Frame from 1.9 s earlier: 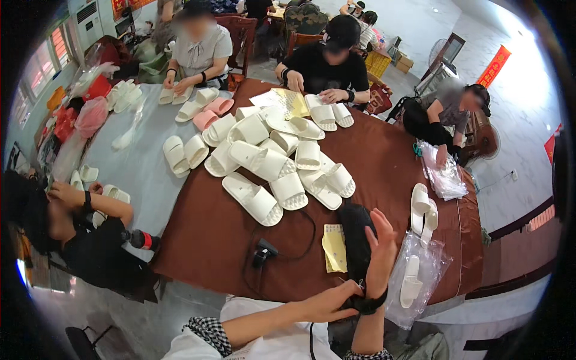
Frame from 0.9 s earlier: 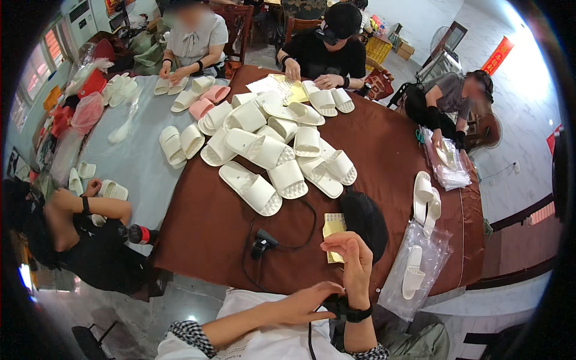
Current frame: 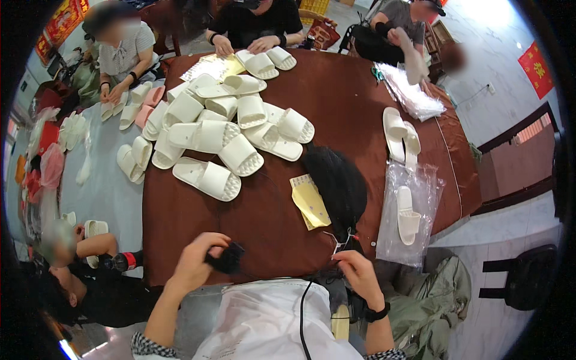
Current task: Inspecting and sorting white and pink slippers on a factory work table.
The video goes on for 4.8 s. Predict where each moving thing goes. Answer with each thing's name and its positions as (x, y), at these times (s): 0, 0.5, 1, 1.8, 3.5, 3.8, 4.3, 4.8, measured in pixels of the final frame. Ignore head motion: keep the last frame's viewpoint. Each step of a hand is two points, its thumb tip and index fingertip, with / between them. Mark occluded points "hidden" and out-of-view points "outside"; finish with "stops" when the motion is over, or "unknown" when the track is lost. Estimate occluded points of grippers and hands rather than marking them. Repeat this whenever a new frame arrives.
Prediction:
black strap-on camera with cable: (226, 257) (41, 235) (55, 212) (159, 118) (128, 328) (153, 265) (166, 177) (166, 133)
right hand: (343, 262)/(337, 255) (332, 287)/(328, 286) (327, 238)/(318, 230) (188, 164)/(200, 77) (171, 308)/(165, 239) (180, 263)/(185, 219) (178, 185)/(197, 152) (178, 155)/(191, 135)

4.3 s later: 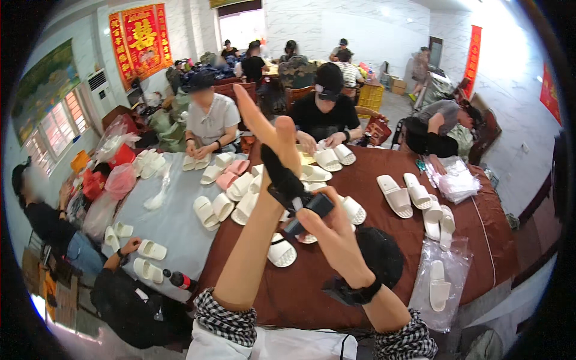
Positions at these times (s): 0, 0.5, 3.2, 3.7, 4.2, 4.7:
black strap-on camera with cable: (299, 203) (288, 190) hidden hidden hidden hidden
left hand: (289, 122)/(233, 90) (280, 109)/(239, 91) unknown
right hand: (298, 211)/(304, 202) (292, 202)/(295, 196) (395, 353)/(391, 347) (334, 344)/(330, 337) (352, 348)/(352, 348) (361, 345)/(361, 338)

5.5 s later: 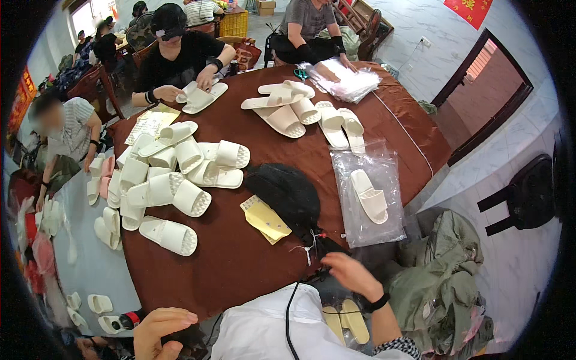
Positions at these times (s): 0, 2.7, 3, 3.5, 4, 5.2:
white slipper: (168, 235) (168, 235) (168, 235) (168, 235) (165, 234) (120, 287)
white slipper: (190, 198) (190, 198) (190, 198) (179, 199) (187, 211) (123, 265)
white slipper: (155, 191) (155, 191) (155, 191) (155, 191) (150, 197) (105, 222)
right hand: (332, 272)/(325, 261) (399, 231)/(408, 222) (419, 165)/(418, 149) (261, 239)/(240, 220) (302, 246)/(294, 233) (296, 249)/(288, 241)

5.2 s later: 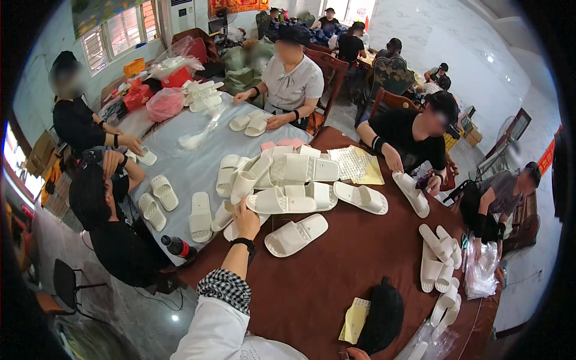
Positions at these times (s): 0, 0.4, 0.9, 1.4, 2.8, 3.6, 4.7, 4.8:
white slipper: hidden hidden hidden (432, 267) (419, 265) (306, 270) (299, 284) (304, 284)
white slipper: hidden hidden hidden (452, 266) (390, 308) (324, 307) (327, 304) (328, 304)
white slipper: (296, 235) (286, 232) (283, 219) (276, 219) stops
left hand: (254, 211)/(250, 202) (265, 226)/(258, 213) (266, 227)/(269, 210) (307, 296)/(304, 266) (307, 282)/(305, 266) (275, 301)/(271, 280) (289, 324)/(291, 302) (294, 324)/(294, 301)
right hand: (351, 359)/(352, 350) (348, 358)/(349, 348) outside/(385, 356) (444, 295)/(442, 290) (437, 299)/(435, 294) (334, 313)/(341, 300) (327, 320)/(328, 318) (330, 319)/(331, 317)

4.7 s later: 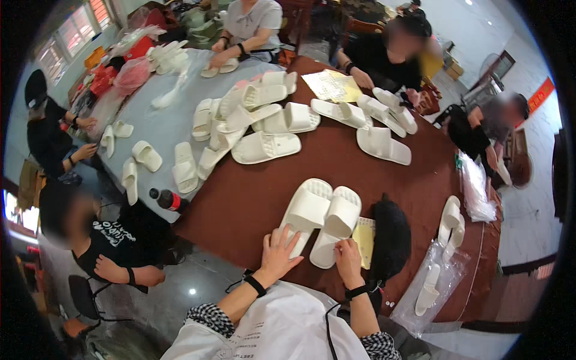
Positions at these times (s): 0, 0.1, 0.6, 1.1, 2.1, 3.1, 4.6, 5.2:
white slipper: (304, 214) (309, 213) (309, 214) (312, 216) (304, 213) (310, 213) (317, 208) (324, 205)
left hand: (302, 259)/(299, 234) (307, 258)/(302, 233) (321, 264)/(329, 244) (322, 266)/(329, 245) (311, 263)/(319, 244) (323, 258)/(325, 241) (332, 255)/(336, 235) (337, 246)/(339, 232)
right hand: (339, 249)/(340, 247) (342, 249)/(343, 246) (345, 249)/(347, 245) (356, 252)/(360, 251) (364, 239)/(365, 237) (369, 230)/(370, 229) (374, 230)/(377, 228) (376, 229)/(378, 226)

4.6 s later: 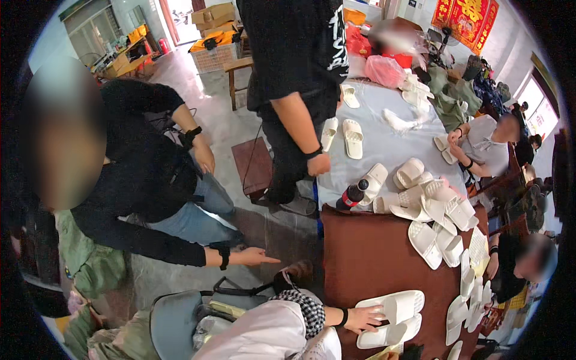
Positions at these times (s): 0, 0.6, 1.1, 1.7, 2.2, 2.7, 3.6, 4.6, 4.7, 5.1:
left hand: (359, 339)/(377, 333) (365, 338)/(378, 333) (370, 332)/(387, 325) (353, 312)/(364, 301) (353, 315)/(367, 310) (350, 317)/(367, 310) (277, 211)/(269, 203) (346, 296)/(352, 291) (350, 306)/(357, 301) (348, 312)/(359, 307)
right hand: (389, 355)/(390, 356) (390, 356)/(391, 356) (393, 356)/(394, 355) (371, 331)/(376, 327) (370, 322)/(381, 311) (367, 324)/(376, 314) (367, 326)/(374, 316) (369, 327)/(375, 319) (369, 329)/(374, 321) (384, 323)/(385, 318)

